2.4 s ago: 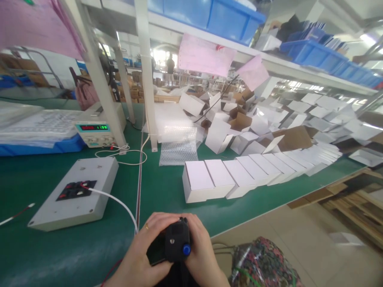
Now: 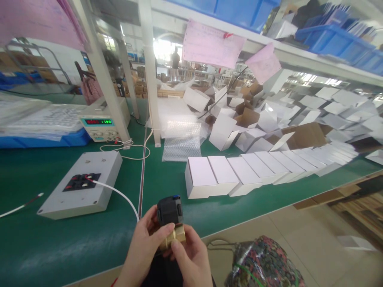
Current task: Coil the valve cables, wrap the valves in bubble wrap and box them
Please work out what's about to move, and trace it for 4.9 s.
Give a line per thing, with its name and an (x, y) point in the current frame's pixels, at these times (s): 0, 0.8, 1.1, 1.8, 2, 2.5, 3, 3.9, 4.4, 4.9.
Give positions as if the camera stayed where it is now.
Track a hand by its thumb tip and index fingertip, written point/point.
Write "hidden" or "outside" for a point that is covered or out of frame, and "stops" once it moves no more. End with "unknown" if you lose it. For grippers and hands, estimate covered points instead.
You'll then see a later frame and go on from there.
black and brass motorized valve with white cable: (171, 222) (192, 230) (190, 232) (171, 236) (168, 243) (158, 251) (156, 232) (145, 276) (140, 281) (163, 245)
left hand: (174, 221)/(169, 210) (183, 243)/(174, 206) (182, 244)/(174, 207) (171, 241)/(166, 209) (173, 248)/(167, 213) (165, 252)/(161, 231) (159, 224)/(150, 216) (134, 239)/(160, 252) (132, 241)/(158, 252) (154, 221)/(166, 222)
right hand: (171, 239)/(169, 231) (191, 242)/(174, 247) (192, 240)/(175, 248) (189, 247)/(186, 234) (187, 255)/(184, 243) (198, 247)/(186, 244) outside (187, 263)/(183, 285) unknown

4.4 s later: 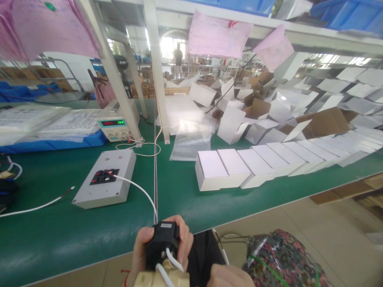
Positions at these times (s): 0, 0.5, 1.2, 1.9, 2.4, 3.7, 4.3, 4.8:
black and brass motorized valve with white cable: (163, 257) (181, 230) (172, 217) (185, 225) (168, 218) (172, 219) (173, 211) (179, 212)
left hand: (154, 224)/(176, 234) (170, 210)/(181, 210) (160, 208)/(168, 204) (184, 214)/(184, 212) (164, 200)/(170, 201) (167, 199)/(171, 202) (165, 199)/(169, 198) (169, 201)/(178, 199)

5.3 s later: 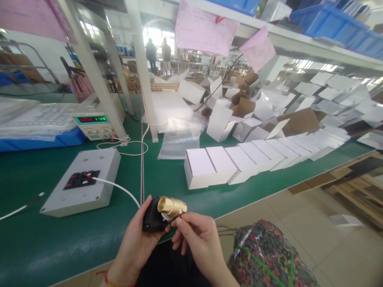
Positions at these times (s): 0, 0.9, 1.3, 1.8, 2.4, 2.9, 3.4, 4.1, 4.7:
right hand: (174, 219)/(170, 236) (170, 222)/(168, 243) (171, 221)/(171, 244) (173, 222)/(173, 243) (173, 223)/(173, 241) (172, 222)/(172, 242) (171, 222)/(172, 241) (172, 221)/(173, 242) (175, 225)/(168, 235)

